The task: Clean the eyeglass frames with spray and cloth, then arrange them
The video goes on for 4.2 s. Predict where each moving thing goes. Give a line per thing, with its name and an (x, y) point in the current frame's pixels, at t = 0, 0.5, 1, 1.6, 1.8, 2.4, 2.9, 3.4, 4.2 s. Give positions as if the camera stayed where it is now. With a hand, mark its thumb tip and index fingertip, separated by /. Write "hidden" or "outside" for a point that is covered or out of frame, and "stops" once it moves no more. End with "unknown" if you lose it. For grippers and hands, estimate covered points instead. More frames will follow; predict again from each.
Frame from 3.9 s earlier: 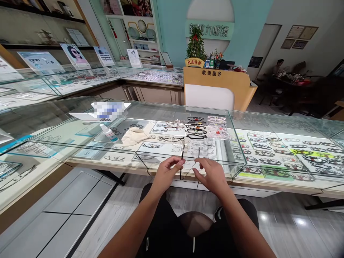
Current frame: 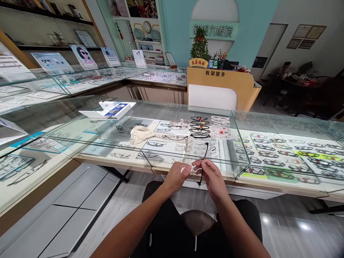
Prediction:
black half-rim eyeglasses: (202, 165) (206, 164) (208, 162) (209, 162) (208, 164) (204, 164) (196, 170) (197, 170) (194, 174)
small white spray bottle: (186, 171) (136, 137) (116, 132) stops
beige cleaning cloth: (142, 134) (142, 134) (142, 134) (142, 134) (138, 131) (162, 145) (189, 156) (188, 157) (188, 159)
left hand: (191, 166)/(184, 179) (138, 135)/(143, 137) (124, 134)/(119, 132) (149, 140)/(147, 136) (148, 137)/(147, 137) (152, 133)/(154, 133) (190, 154)/(189, 157) (190, 155)/(191, 157) (192, 153)/(191, 169)
right hand: (202, 162)/(198, 168) (207, 161)/(203, 165) (208, 161)/(203, 165) (208, 161)/(204, 165) (209, 162)/(205, 166) (205, 161)/(200, 166) (195, 166)/(190, 174) (196, 168)/(192, 176) (193, 171)/(188, 181)

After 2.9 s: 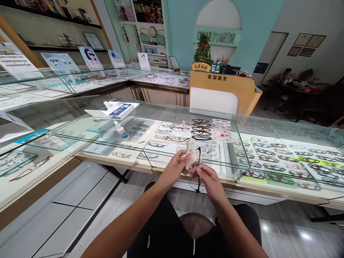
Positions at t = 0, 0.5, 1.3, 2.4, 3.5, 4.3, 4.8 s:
black half-rim eyeglasses: (197, 171) (198, 170) (196, 174) (199, 173) (206, 171) (211, 160) (209, 160)
beige cleaning cloth: (191, 156) (192, 157) (192, 158) (196, 159) (192, 160) (202, 170) (201, 174)
left hand: (192, 154)/(191, 158) (192, 155)/(192, 158) (194, 154)/(192, 170) (197, 162)/(194, 168) (188, 152)/(190, 159) (194, 161)/(197, 165) (206, 168)/(207, 172)
right hand: (197, 167)/(192, 174) (197, 168)/(193, 177) (194, 172)/(189, 181) (196, 171)/(192, 179) (205, 168)/(201, 176) (211, 159)/(205, 164) (208, 161)/(201, 164)

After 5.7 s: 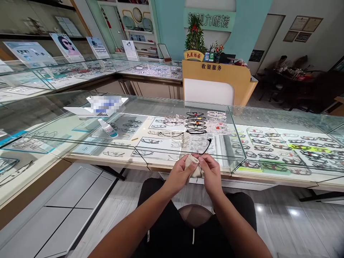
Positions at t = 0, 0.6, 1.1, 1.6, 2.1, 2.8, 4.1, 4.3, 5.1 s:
black half-rim eyeglasses: (200, 156) (198, 156) (217, 152) (211, 153) (202, 157) (194, 128) outside outside (231, 3)
beige cleaning cloth: (193, 166) (193, 174) (192, 170) (188, 174) (189, 168) (176, 139) outside (133, 6) (144, 27)
left hand: (199, 162)/(199, 159) (193, 156)/(199, 158) (185, 156)/(189, 158) (189, 157)/(198, 160) (190, 158)/(198, 159) (193, 143)/(184, 119) (193, 6)/outside (200, 17)/outside (192, 39)/outside
right hand: (199, 157)/(195, 161) (198, 159)/(197, 161) (219, 151)/(216, 155) (216, 155)/(213, 158) (208, 158)/(205, 162) (210, 131)/(206, 136) unknown

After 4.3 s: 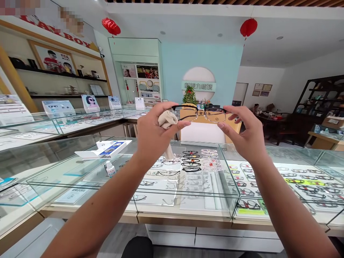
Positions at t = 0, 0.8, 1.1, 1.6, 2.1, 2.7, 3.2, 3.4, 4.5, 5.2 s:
black half-rim eyeglasses: (200, 113) (199, 116) (196, 116) (199, 128) (191, 176) (185, 193) (184, 196) (186, 191) (172, 166) (171, 167)
beige cleaning cloth: (167, 120) (172, 123) (170, 123) (178, 135) (180, 174) (170, 192) (167, 193) (169, 188) (168, 160) (164, 164)
left hand: (189, 121)/(177, 107) (186, 124)/(177, 106) (182, 123)/(176, 105) (182, 134)/(182, 119) (175, 180)/(182, 168) (174, 201)/(179, 188) (175, 201)/(177, 188) (175, 194)/(174, 193) (166, 164)/(168, 165) (168, 167)/(169, 167)
right hand: (219, 124)/(222, 109) (217, 127)/(222, 111) (214, 128)/(219, 111) (206, 136)/(211, 120) (195, 177)/(193, 175) (190, 194)/(189, 197) (189, 195)/(188, 200) (191, 189)/(190, 195) (202, 180)/(212, 187) (202, 180)/(212, 187)

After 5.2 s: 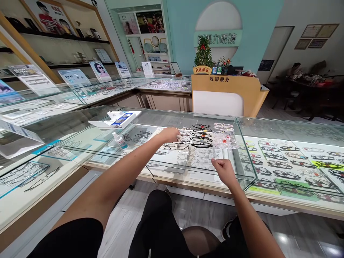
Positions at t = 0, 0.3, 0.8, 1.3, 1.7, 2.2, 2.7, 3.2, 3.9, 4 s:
beige cleaning cloth: (164, 143) (155, 141) (150, 142) stops
round brown eyeglasses: (183, 134) (183, 134) (183, 134) (182, 133) (185, 137) (191, 172) (185, 178) (185, 176) (174, 166) (174, 166)
left hand: (175, 141)/(176, 141) (169, 135)/(167, 130) (172, 133)/(172, 133) (180, 134)/(180, 135) (186, 137)/(183, 139) (192, 170)/(191, 171) (186, 179)/(186, 178) (188, 176)/(188, 176) (175, 167)/(176, 167) (175, 168)/(176, 167)
right hand: (212, 160)/(223, 169) (212, 159)/(223, 168) (212, 159)/(223, 168) (212, 159)/(223, 168) (212, 158)/(220, 168) (197, 175)/(197, 177) (220, 165)/(218, 165) (194, 182)/(194, 176) (198, 185)/(200, 187) (196, 186)/(199, 188)

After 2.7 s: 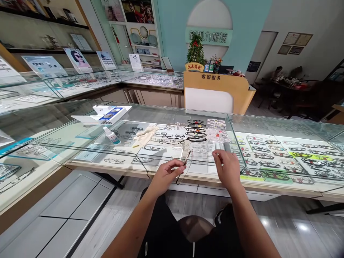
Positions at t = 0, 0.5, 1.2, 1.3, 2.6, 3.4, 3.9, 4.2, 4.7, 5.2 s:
small white spray bottle: (112, 135) (112, 135) (112, 135) (112, 135) (105, 135) (137, 154) (180, 168) (184, 168) (189, 178) (128, 133)
round brown eyeglasses: (184, 166) (184, 164) (172, 155) (172, 155) (195, 173) (200, 175) (196, 180) (195, 180) (204, 170) (208, 171)
left hand: (184, 168)/(184, 168) (186, 166)/(186, 167) (173, 158)/(173, 158) (173, 158)/(174, 158) (115, 134)/(104, 134) (126, 142)/(140, 161) (188, 162)/(180, 176) (192, 162)/(184, 174) (198, 175)/(188, 186) (137, 135)/(133, 133)
right hand: (215, 154)/(213, 155) (192, 172)/(191, 166) (195, 173)/(197, 175) (193, 174)/(196, 176) (196, 176)/(195, 174) (204, 177)/(198, 175) (198, 178)/(190, 180) (196, 178)/(188, 182) (203, 171)/(196, 170) (211, 171)/(203, 170)

